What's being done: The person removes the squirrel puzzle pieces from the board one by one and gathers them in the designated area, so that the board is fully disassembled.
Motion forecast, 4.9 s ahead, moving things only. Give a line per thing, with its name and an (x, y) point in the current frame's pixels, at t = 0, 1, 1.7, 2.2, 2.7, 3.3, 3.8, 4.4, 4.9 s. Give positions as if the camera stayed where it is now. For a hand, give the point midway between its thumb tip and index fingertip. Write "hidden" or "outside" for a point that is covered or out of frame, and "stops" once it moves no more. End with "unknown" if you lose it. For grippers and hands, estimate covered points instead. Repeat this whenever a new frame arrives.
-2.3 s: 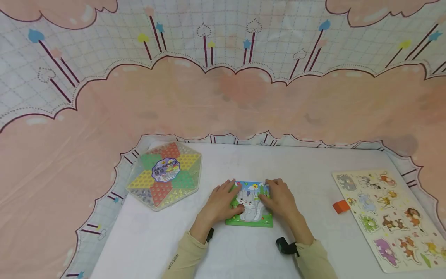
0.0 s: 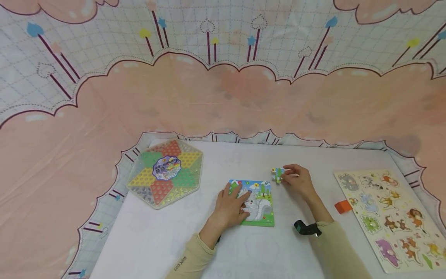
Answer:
jigsaw corner piece with sky and trees: (277, 175) (296, 168) (303, 167) stops
right hand: (278, 172) (296, 166) (303, 165) (304, 166) (302, 168) (302, 168) (288, 169) (277, 179) (270, 188)

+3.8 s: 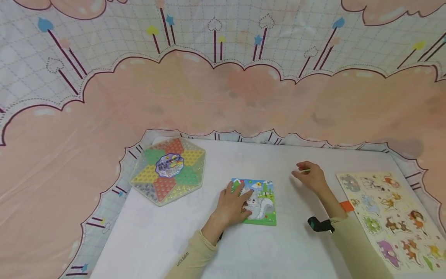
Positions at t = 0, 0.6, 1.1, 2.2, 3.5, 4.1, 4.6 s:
right hand: (290, 169) (279, 179) (272, 187) (264, 201) stops

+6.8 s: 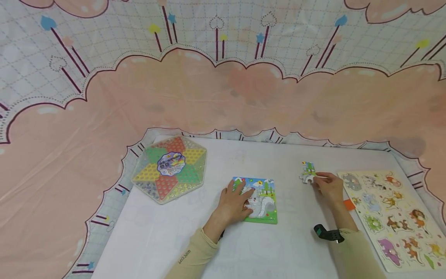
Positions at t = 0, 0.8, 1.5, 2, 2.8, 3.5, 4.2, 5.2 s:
right hand: (310, 175) (307, 178) (307, 182) (308, 183) (300, 180) (273, 191) (262, 209) (264, 205)

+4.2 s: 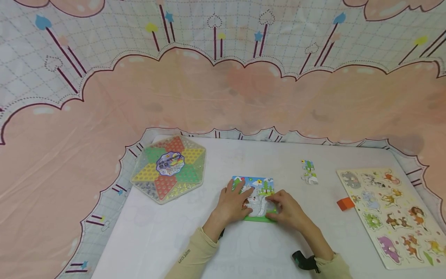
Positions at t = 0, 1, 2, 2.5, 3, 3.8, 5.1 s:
jigsaw corner piece with grass and tail base: (267, 211) (267, 208) (297, 197) (307, 194) (312, 193) (314, 190) hidden
right hand: (261, 208) (264, 204) (295, 189) (304, 186) (309, 186) (307, 190) (297, 185)

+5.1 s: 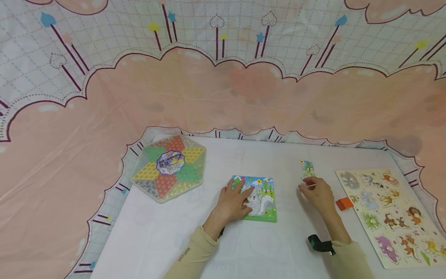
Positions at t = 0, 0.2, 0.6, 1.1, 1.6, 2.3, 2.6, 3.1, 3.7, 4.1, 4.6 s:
jigsaw edge piece with blue sky: (254, 182) (254, 182) (254, 182) (253, 182) (253, 182) (253, 183) (254, 183) (254, 183) (265, 180) (279, 173) (288, 166)
right hand: (297, 185) (288, 184) (266, 184) (255, 186) (252, 186) (252, 185) (251, 185) (252, 186) (263, 182) (276, 175) (286, 169)

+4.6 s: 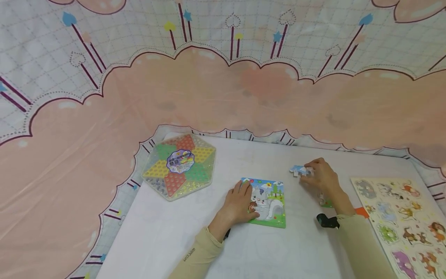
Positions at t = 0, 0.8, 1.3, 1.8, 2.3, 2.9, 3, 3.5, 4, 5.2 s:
jigsaw piece with squirrel face: (261, 201) (261, 201) (261, 201) (261, 201) (261, 201) (261, 199) (261, 200) (261, 199) (268, 196) (304, 182)
right hand: (298, 173) (302, 171) (302, 171) (300, 170) (276, 185) (257, 199) (257, 199) (258, 194) (265, 189) (304, 177)

